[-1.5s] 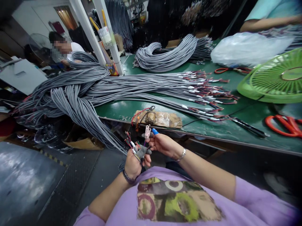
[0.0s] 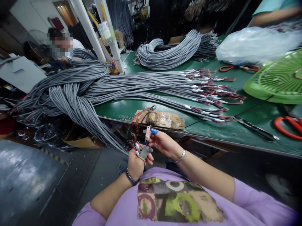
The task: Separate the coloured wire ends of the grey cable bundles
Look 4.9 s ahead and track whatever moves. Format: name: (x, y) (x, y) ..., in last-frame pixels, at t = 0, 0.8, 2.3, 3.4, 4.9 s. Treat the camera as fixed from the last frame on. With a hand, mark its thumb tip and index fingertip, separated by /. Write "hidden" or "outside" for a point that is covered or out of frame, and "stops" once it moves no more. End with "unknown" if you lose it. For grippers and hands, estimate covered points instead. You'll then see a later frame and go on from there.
right hand: (150, 130)/(149, 134) (151, 125)/(147, 131) (151, 128)/(149, 136) (154, 132)/(148, 140) (149, 146)/(150, 149)

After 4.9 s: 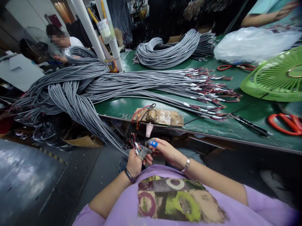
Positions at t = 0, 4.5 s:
grey cables with coloured wire ends: (138, 149) (134, 142)
right hand: (149, 143)/(150, 146) (146, 128)/(145, 132)

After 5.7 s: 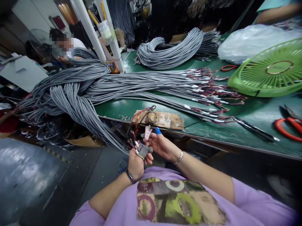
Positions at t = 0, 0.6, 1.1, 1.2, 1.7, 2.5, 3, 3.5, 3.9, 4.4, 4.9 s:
grey cables with coloured wire ends: (138, 147) (139, 154) (134, 147) (135, 146) (139, 142) (139, 151) (134, 146) (138, 143) (137, 144) (134, 146) (138, 144)
left hand: (147, 146)/(150, 151) (149, 153)/(151, 161) (145, 147)/(148, 152) (146, 145)/(149, 151) (149, 142)/(151, 147) (149, 151)/(150, 158) (144, 146)/(147, 151) (147, 143)/(149, 150) (147, 144)/(149, 150) (144, 145)/(147, 151) (148, 143)/(149, 149)
right hand: (155, 127)/(146, 137) (147, 150)/(150, 151) (154, 133)/(150, 141) (152, 128)/(147, 136) (149, 124)/(146, 131) (148, 147)/(151, 149) (153, 129)/(149, 138) (151, 126)/(145, 132) stops

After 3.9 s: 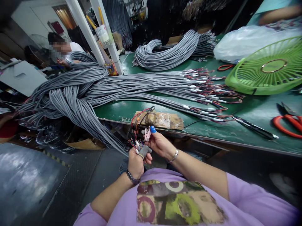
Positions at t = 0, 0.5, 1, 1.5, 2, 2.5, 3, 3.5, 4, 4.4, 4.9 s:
grey cables with coloured wire ends: (138, 146) (135, 147) (138, 146) (133, 148) (133, 146) (136, 146) (135, 149) (139, 155) (141, 158) (123, 158) (130, 158)
left hand: (147, 145)/(150, 151) (144, 147)/(148, 152) (148, 145)/(150, 150) (142, 146)/(146, 151) (142, 143)/(146, 148) (145, 143)/(147, 149) (144, 147)/(148, 151) (148, 155)/(153, 162) (152, 156)/(156, 152) (132, 158)/(136, 164) (140, 172)/(140, 157)
right hand: (149, 126)/(145, 132) (148, 128)/(145, 133) (149, 127)/(146, 132) (148, 129)/(146, 133) (151, 127)/(144, 133) (150, 126)/(146, 131) (155, 129)/(152, 136) (150, 152)/(148, 150) (151, 149)/(153, 150) (167, 139)/(169, 140) (159, 144)/(160, 145)

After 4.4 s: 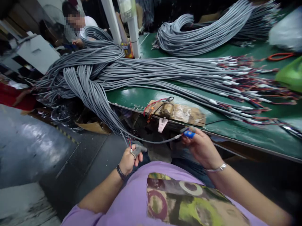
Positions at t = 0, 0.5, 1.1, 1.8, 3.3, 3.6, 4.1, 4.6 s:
grey cables with coloured wire ends: (131, 144) (139, 145) (154, 141) (131, 146) (150, 142) (145, 141) (151, 146) (149, 144)
left hand: (140, 146)/(143, 152) (149, 161)/(150, 147) (160, 152)/(155, 135) (130, 144)/(138, 149) (163, 144)/(159, 147) (156, 141)/(153, 144) (164, 150)/(160, 151) (162, 145)/(159, 152)
right hand: (183, 133)/(186, 135) (174, 137)/(174, 138) (152, 155)/(156, 153) (168, 151)/(170, 151) (160, 139)/(164, 142) (159, 145)/(164, 147) (157, 144)/(159, 145) (160, 140)/(162, 143)

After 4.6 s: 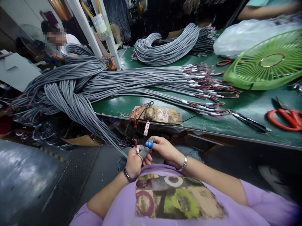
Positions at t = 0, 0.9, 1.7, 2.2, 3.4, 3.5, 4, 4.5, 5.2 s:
grey cables with coloured wire ends: (138, 149) (137, 149) (134, 149) (134, 148) (138, 139) (138, 140) (135, 144) stops
left hand: (149, 147)/(148, 155) (147, 148)/(146, 155) (144, 146)/(143, 151) (142, 145)/(142, 151) (145, 140)/(144, 143) stops
right hand: (146, 143)/(149, 145) (144, 145)/(147, 146) (144, 147)/(148, 146) (147, 150)/(151, 150) (148, 119)/(143, 127) (150, 119)/(144, 127) (147, 125)/(145, 130) (147, 121)/(144, 129) (151, 119)/(143, 128)

